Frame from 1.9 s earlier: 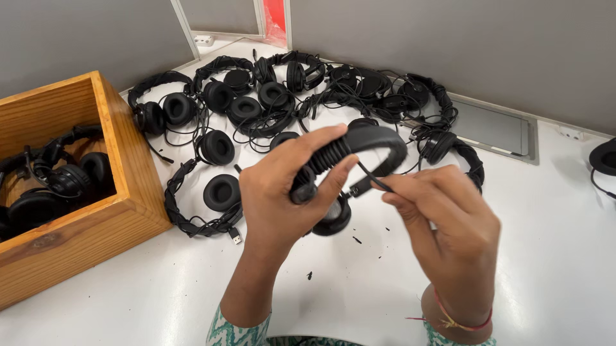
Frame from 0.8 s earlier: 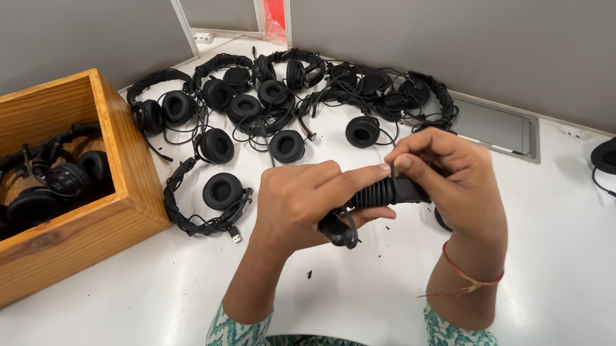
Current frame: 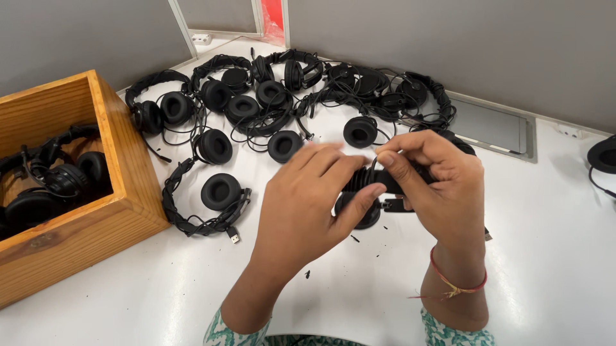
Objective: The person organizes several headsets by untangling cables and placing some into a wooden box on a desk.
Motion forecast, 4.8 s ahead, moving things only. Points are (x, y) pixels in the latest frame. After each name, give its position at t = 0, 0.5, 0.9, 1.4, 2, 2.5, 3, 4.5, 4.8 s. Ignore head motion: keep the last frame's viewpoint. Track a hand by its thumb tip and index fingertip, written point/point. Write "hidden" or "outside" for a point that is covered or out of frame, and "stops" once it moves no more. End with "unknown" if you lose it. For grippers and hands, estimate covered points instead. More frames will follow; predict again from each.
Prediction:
black headset with coiled cable: (375, 190) (373, 205) (365, 211) (350, 211) (339, 209) (336, 209) (341, 214) (283, 235) (201, 226)
left hand: (383, 188)/(362, 160) (368, 194)/(358, 170) (355, 187)/(358, 176) (325, 159)/(326, 169) (324, 155)/(320, 168) (324, 153)/(321, 165) (354, 193)/(347, 166) (279, 202)/(273, 166) (121, 249)/(137, 187)
right hand: (386, 152)/(386, 151) (386, 170)/(384, 165) (391, 176)/(373, 176) (368, 220)/(370, 181) (328, 201)/(339, 204) (356, 187)/(354, 166) (377, 180)/(376, 164) (320, 167)/(301, 150) (214, 146)/(199, 124)

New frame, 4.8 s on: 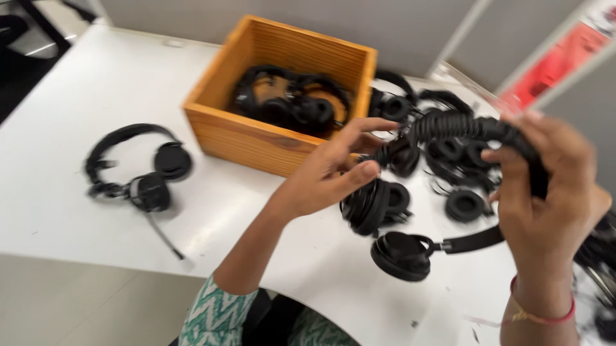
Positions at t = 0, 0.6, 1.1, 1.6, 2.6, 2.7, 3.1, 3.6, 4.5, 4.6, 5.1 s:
black headset with coiled cable: (438, 192) (215, 81) (44, 51) (31, 19) (78, 35) (81, 30) (65, 26) (59, 23) (52, 29) stops
left hand: (373, 168)/(384, 129) (152, 161)/(140, 101) (16, 95)/outside outside/(20, 81) (77, 50)/(60, 53) (79, 45)/(67, 44) (56, 51)/(34, 37) (60, 56)/(49, 44) (61, 75)/(40, 60) (50, 76)/(26, 63) (67, 122)/(59, 99)
right hand: (507, 143)/(528, 121) outside (82, 1)/outside outside (102, 60)/(129, 46) (104, 66)/(129, 40) (103, 78)/(104, 40) (83, 70)/(97, 42) (69, 105)/(38, 65) (80, 115)/(47, 73) (233, 148)/(233, 103)

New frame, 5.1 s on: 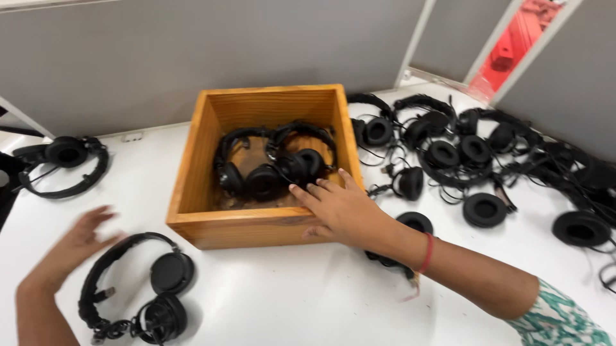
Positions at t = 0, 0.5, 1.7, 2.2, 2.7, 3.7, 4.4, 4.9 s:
black headset with boom microphone: (137, 288) (137, 288) (137, 288) (137, 288) (137, 288) (126, 276) (149, 190) (162, 150)
wooden box: (267, 168) (297, 161) (333, 136) (338, 135) (320, 143) stops
left hand: (121, 234)/(105, 208) (220, 228)/(210, 219) (260, 193)/(245, 188) (272, 184)/(261, 174) (245, 183)/(226, 157) (173, 291)/(142, 267) (155, 216)/(143, 191) (150, 176)/(154, 154)
right hand: (305, 233)/(294, 185) (338, 216)/(352, 200) (378, 182)/(383, 165) (379, 172)/(389, 157) (447, 201)/(452, 168) (187, 278)/(151, 248) (181, 219)/(162, 193) (180, 184)/(169, 158)

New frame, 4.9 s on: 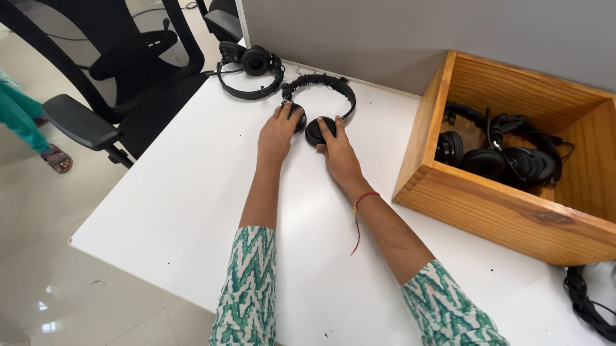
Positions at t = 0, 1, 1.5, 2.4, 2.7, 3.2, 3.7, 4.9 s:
black headset with boom microphone: (318, 108) (335, 121) stops
black headset with tangled cable: (592, 303) (592, 303) (592, 303) (592, 303) (612, 270) outside outside outside
left hand: (286, 127)/(299, 109) (323, 107)/(322, 89) (599, 157)/outside outside (606, 250)/(611, 247) (604, 248)/(604, 222) outside outside
right hand: (316, 145)/(318, 118) (336, 216)/(338, 186) (509, 294)/(510, 265) (606, 323)/(609, 295) (610, 300)/(615, 290) outside outside outside

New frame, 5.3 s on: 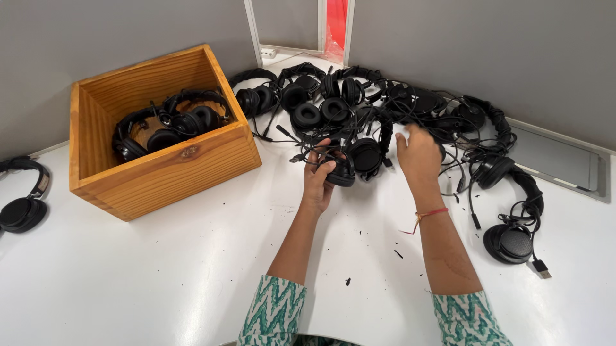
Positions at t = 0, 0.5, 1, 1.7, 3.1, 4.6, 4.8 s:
black headset with tangled cable: (351, 144) (358, 149) (357, 153) (359, 150) (355, 151) (358, 156) (359, 157)
left hand: (334, 164)/(328, 141) (351, 168)/(340, 147) (357, 173)/(337, 146) (340, 163)/(340, 143) (293, 153)/(313, 140) (299, 159)/(320, 147) (302, 162)/(322, 148)
right hand: (399, 136)/(407, 131) (336, 155)/(331, 144) (340, 160)/(339, 158) (395, 135)/(391, 121) (399, 145)/(395, 128) (430, 134)/(401, 132) (420, 137)/(407, 135)

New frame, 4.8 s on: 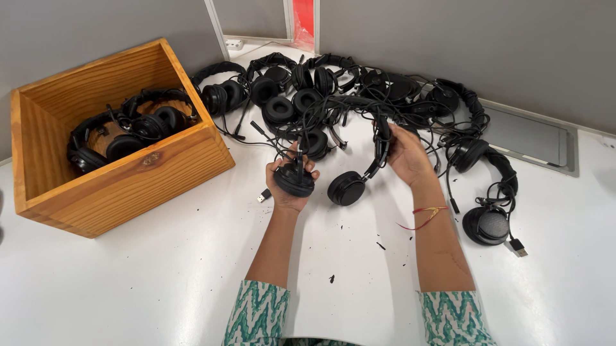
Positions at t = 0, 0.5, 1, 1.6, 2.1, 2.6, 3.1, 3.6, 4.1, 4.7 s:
black headset with tangled cable: (335, 151) (333, 153) (335, 147) (342, 145) (345, 147) (339, 162) (344, 155) (339, 167) (343, 148) (328, 130)
left hand: (278, 160)/(297, 144) (281, 165)/(297, 147) (288, 167)/(301, 146) (294, 166)/(308, 145) (293, 162)/(308, 143) (288, 174)/(305, 157) (299, 163)/(314, 141) (292, 181)/(304, 155) (290, 172)/(306, 156) (261, 166)/(294, 130)
right hand: (394, 125)/(381, 124) (422, 112)/(423, 101) (383, 179)/(387, 160) (370, 206)/(365, 203) (376, 232)/(371, 235) unknown

